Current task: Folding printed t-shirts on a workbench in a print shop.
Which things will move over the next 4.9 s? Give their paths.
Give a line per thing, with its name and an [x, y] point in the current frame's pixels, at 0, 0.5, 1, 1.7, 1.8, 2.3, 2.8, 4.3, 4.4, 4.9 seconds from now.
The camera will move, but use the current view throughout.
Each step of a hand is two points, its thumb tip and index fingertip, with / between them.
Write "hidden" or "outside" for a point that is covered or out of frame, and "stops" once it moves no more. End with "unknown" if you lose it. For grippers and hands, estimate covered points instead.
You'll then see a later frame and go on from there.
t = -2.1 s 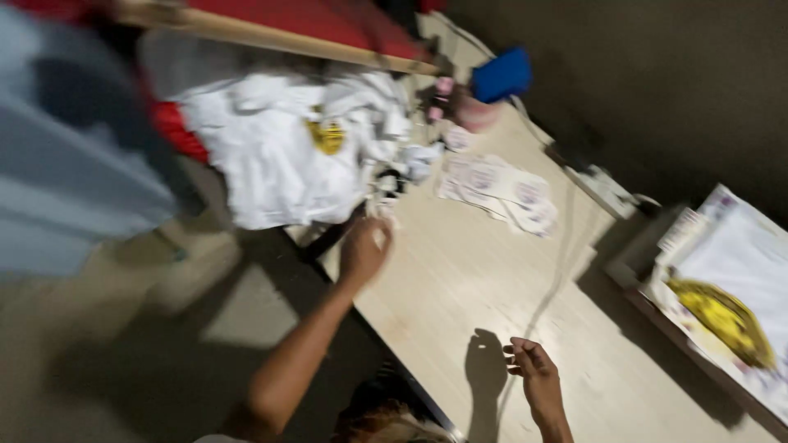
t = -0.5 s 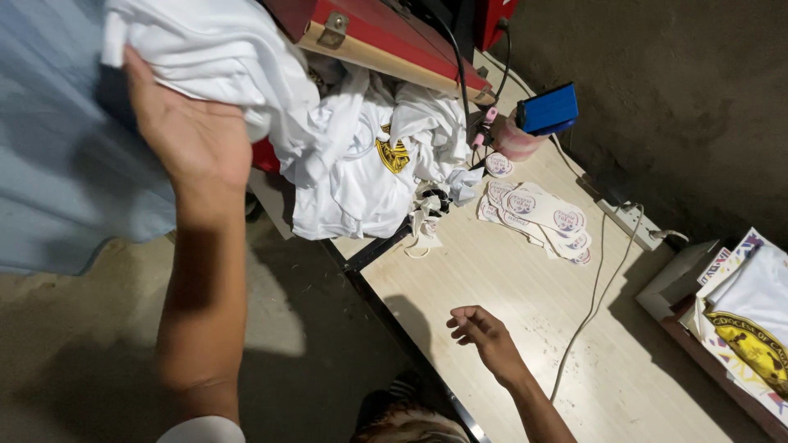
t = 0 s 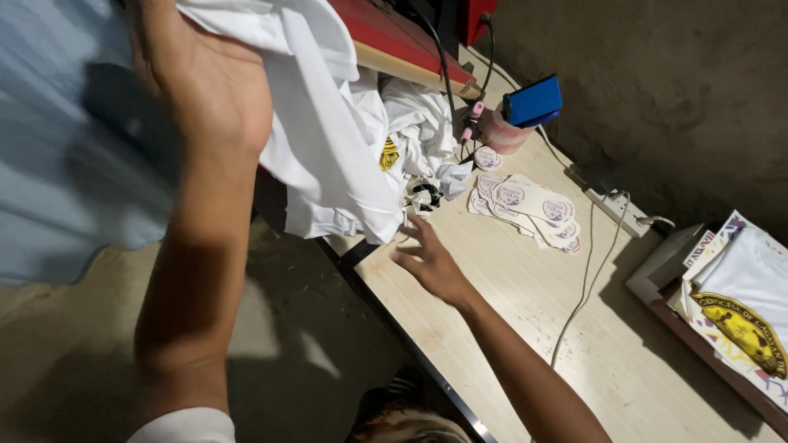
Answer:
white t-shirt with round yellow seal: [379, 160] [379, 160] [379, 160] [379, 160] [379, 160] [328, 307] [423, 241] [585, 315] [588, 323] [619, 337]
crumpled plain white t-shirt: [314, 111] [313, 105] [333, 107] [353, 145] [344, 152] [330, 173] [342, 165] [293, 131] stops
white paper scrap: [410, 240] [410, 240] [410, 240] [410, 240] [410, 240] [410, 240] hidden hidden hidden [443, 198]
left hand: outside [325, 141]/[309, 118] [308, 132]/[295, 92] [285, 110]/[282, 76] [289, 113]/[294, 83] [286, 118]/[293, 87] [340, 175]/[334, 110] [405, 280]/[400, 262] [405, 267]/[395, 252] [436, 207]/[436, 174]
right hand: [396, 254]/[410, 213] [373, 160]/[382, 155] [415, 60]/[410, 64] [455, 62]/[448, 69] [430, 137]/[426, 128] [343, 318]/[337, 307] [547, 218]/[535, 226] [693, 329]/[667, 308] [694, 341]/[668, 331] [723, 369]/[696, 351]

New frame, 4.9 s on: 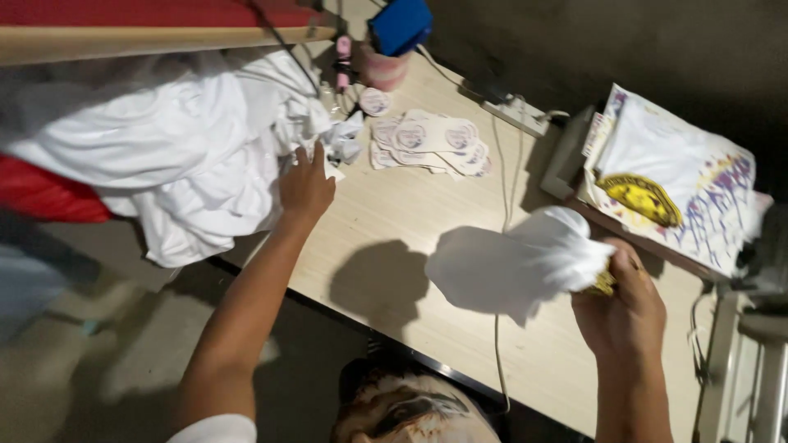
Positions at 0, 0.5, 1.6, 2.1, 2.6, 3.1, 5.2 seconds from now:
white t-shirt with round yellow seal: [517, 265] [594, 266] [750, 270] [682, 220] [761, 353] outside [673, 283]
white paper scrap: [330, 171] [354, 188] stops
left hand: [336, 180]/[320, 146] [443, 227]/[453, 220] [698, 87]/[662, 110] outside [699, 14]/[664, 7] outside [394, 108]/[399, 105]
right hand: [626, 253]/[600, 243] [756, 250]/[743, 250] outside unknown

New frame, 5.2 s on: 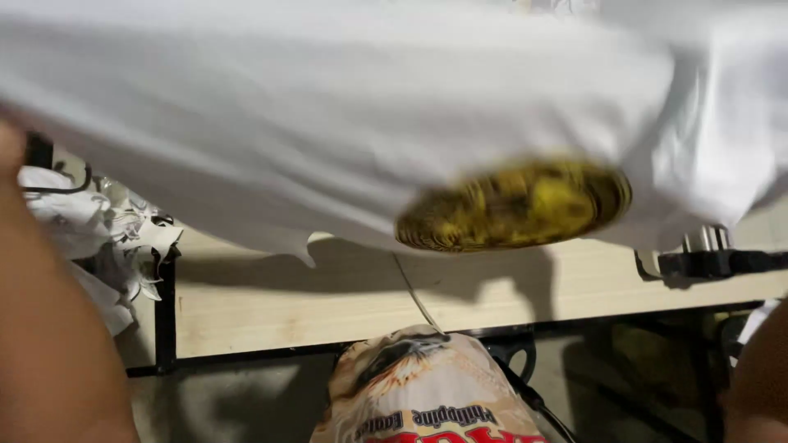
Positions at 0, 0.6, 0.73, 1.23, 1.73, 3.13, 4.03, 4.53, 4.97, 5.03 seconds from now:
white t-shirt with round yellow seal: [419, 135] [428, 220] [431, 224] [432, 186] [435, 134] [413, 222] [416, 234] [422, 231] [423, 240] [425, 238]
left hand: [86, 152]/[114, 137] [215, 193]/[230, 185] [210, 194]/[224, 185] [161, 121]/[173, 106] [155, 160]/[155, 168] [278, 281]/[268, 286] [278, 294]/[264, 296] [311, 191]/[311, 175] [308, 179]/[311, 175] [303, 176]/[305, 178]
right hand: [710, 144]/[706, 165] [661, 182]/[639, 183] [669, 191]/[647, 185] [739, 133]/[719, 153] [759, 179]/[744, 196] [561, 272]/[567, 279] [561, 284]/[576, 279] [531, 181]/[535, 172] [524, 172]/[530, 170] [529, 168]/[534, 167]

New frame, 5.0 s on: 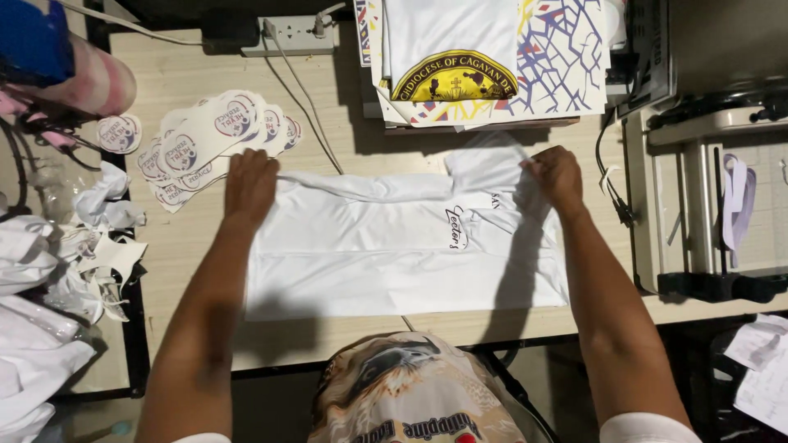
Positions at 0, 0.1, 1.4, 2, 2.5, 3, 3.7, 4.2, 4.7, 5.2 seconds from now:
white t-shirt with round yellow seal: [406, 244] [408, 241] [399, 262] [404, 253] [399, 258] [401, 255] [396, 259] [398, 263] [407, 252] [453, 259]
left hand: [270, 174]/[274, 167] [265, 170]/[268, 170] [238, 278]/[242, 264] [291, 247]/[273, 217] [270, 253]/[243, 228] [255, 261]/[228, 258] [236, 290]/[242, 275] [236, 289]/[231, 276] [268, 257]/[251, 251] [412, 274]/[390, 236]
right hand: [527, 163]/[535, 160] [534, 158]/[540, 157] [558, 252]/[562, 244] [567, 205]/[573, 212] [513, 252]/[522, 233] [436, 273]/[434, 260] [370, 280]/[364, 267] [378, 288]/[377, 277] [359, 301]/[362, 293] [432, 252]/[408, 257]

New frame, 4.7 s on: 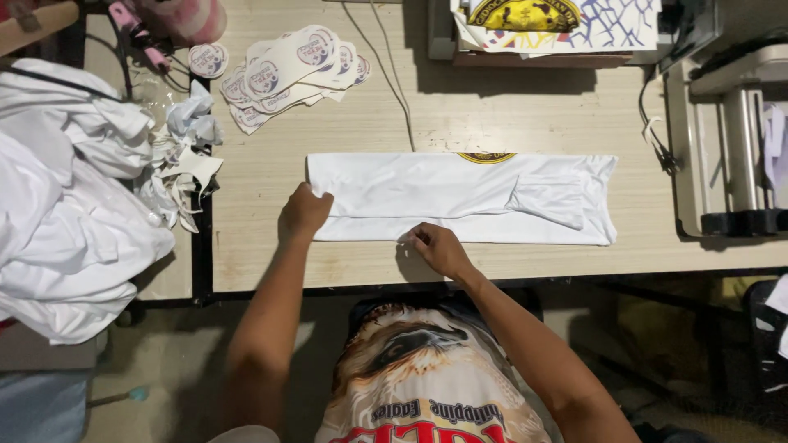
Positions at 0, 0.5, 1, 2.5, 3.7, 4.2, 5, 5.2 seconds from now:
white t-shirt with round yellow seal: [458, 198] [503, 202] [505, 203] [510, 209] stops
left hand: [328, 196]/[310, 194] [467, 209]/[444, 181] [403, 211]/[393, 202] [435, 246]/[408, 185] [415, 215]/[393, 205] [420, 220]/[400, 220] [437, 241]/[432, 210] [434, 253]/[434, 224]
right hand: [411, 240]/[412, 235] [482, 196]/[457, 204] [480, 202]/[480, 202] [458, 178]/[448, 171] [486, 221]/[497, 222] [491, 236]/[504, 229] [495, 228]/[504, 222] [478, 220]/[489, 211]

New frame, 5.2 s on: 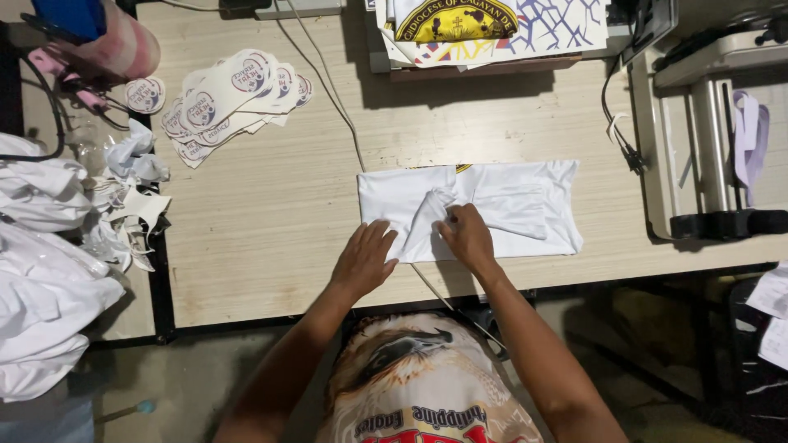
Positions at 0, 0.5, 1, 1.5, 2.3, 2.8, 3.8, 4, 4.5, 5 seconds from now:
white t-shirt with round yellow seal: [468, 212] [469, 212] [470, 210] [478, 212] [525, 212] [533, 211] [527, 209] [523, 209] [523, 211] [549, 216]
left hand: [396, 262]/[392, 232] [397, 266]/[396, 237] [384, 242]/[371, 224] [398, 219]/[386, 202] [493, 247]/[496, 213] [513, 248]/[508, 193] [510, 257]/[500, 189] [510, 258]/[499, 189] [498, 215]/[467, 196] [583, 275]/[601, 231]
right hand: [439, 223]/[451, 212] [462, 238]/[472, 231] [438, 216]/[445, 191] [440, 219]/[445, 205] [575, 208]/[567, 203] [516, 213]/[526, 185] [537, 222]/[550, 194] [550, 228]/[560, 198] [544, 215]/[544, 205] [562, 202]/[533, 198]

